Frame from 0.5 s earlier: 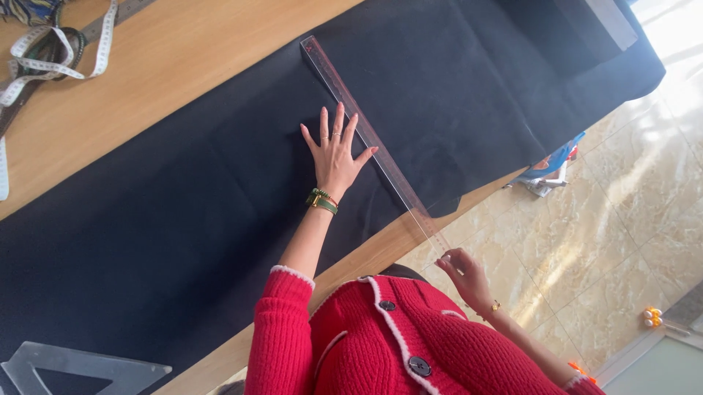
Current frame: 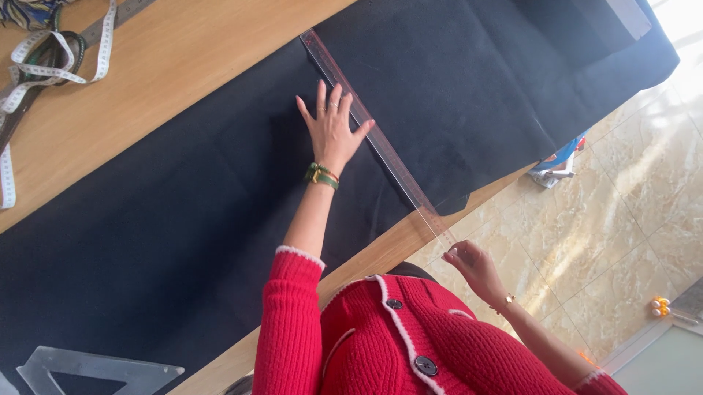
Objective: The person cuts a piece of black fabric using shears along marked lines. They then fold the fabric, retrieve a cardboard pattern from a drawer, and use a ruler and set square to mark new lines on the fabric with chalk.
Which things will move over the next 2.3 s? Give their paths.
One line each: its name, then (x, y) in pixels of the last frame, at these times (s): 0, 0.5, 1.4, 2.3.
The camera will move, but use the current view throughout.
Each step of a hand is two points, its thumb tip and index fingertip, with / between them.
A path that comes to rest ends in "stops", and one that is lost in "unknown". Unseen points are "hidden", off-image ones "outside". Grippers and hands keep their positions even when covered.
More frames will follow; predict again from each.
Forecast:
clear straight ruler with red markings: (381, 145) (378, 143) (390, 159) (395, 166)
left hand: (372, 123)/(350, 97) (366, 115)/(339, 79) (385, 148)/(373, 138) (408, 185)/(376, 137)
right hand: (441, 253)/(445, 251) (442, 256)/(444, 253) (445, 200)/(448, 196) (422, 191)/(421, 188)

